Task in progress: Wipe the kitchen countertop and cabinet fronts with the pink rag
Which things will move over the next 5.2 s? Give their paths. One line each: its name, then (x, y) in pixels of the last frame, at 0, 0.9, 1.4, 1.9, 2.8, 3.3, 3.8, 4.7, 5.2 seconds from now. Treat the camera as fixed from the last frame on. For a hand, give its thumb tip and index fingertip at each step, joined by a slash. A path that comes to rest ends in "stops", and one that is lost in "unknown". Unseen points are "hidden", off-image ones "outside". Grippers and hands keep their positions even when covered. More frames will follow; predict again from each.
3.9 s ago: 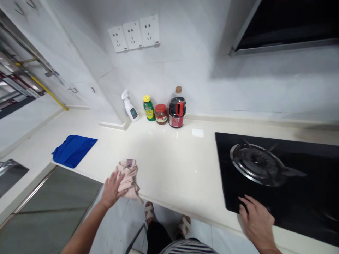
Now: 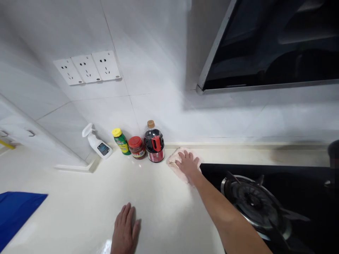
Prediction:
pink rag: (182, 163) (208, 169) (202, 191) outside outside outside outside outside outside
left hand: (136, 224)/(134, 208) (136, 222)/(134, 206) (137, 221)/(134, 206) (137, 219)/(133, 205) (139, 216)/(133, 203) (140, 216)/(135, 203) (139, 217)/(135, 203) (183, 216)/(175, 203) (183, 216)/(174, 203)
right hand: (177, 159)/(179, 154) (200, 168)/(204, 162) (197, 194)/(197, 184) outside outside outside outside outside outside

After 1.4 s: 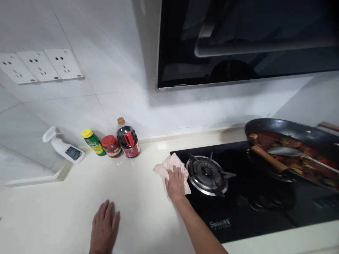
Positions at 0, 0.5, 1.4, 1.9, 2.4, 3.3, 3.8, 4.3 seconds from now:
pink rag: (173, 175) (216, 227) (206, 251) (283, 237) (146, 247) (245, 220) (313, 214) (287, 193)
left hand: (117, 216)/(113, 204) (117, 214)/(112, 203) (118, 210)/(112, 201) (119, 210)/(113, 200) (118, 211)/(114, 201) (157, 199)/(151, 191) stops
right hand: (169, 179)/(169, 171) (217, 235)/(213, 223) outside (271, 239)/(273, 238) outside/(136, 249) (242, 226)/(238, 214) (307, 205)/(306, 203) (273, 181)/(268, 180)

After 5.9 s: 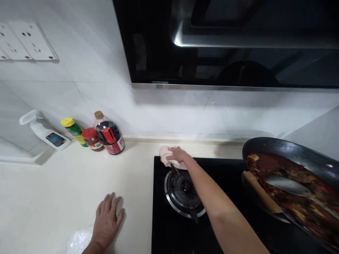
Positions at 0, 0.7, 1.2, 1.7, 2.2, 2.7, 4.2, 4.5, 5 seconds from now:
pink rag: (172, 157) (150, 160) (162, 149) (196, 150) (138, 171) (182, 156) hidden (218, 220) (193, 250)
right hand: (166, 158)/(169, 151) (151, 167)/(145, 160) (160, 153)/(160, 147) (189, 152)/(190, 147) (139, 179)/(133, 166) (184, 161)/(181, 149) unknown

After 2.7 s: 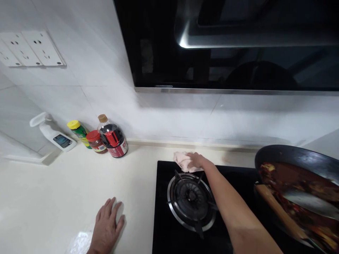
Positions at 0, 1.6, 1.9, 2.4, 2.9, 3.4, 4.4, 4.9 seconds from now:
pink rag: (187, 162) hidden (226, 236) outside (164, 245) outside (155, 209) (145, 202)

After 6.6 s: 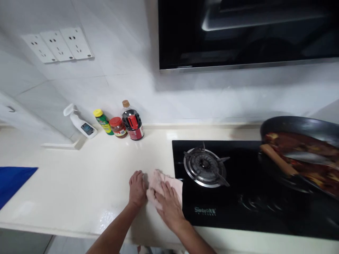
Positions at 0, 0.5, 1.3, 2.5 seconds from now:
pink rag: (165, 190) outside (128, 225) (137, 233)
left hand: (143, 181)/(144, 174) (138, 189)/(140, 182) (105, 222)/(107, 209) outside/(83, 246)
right hand: (159, 208)/(154, 193) outside outside/(113, 232) (136, 247)/(125, 237)

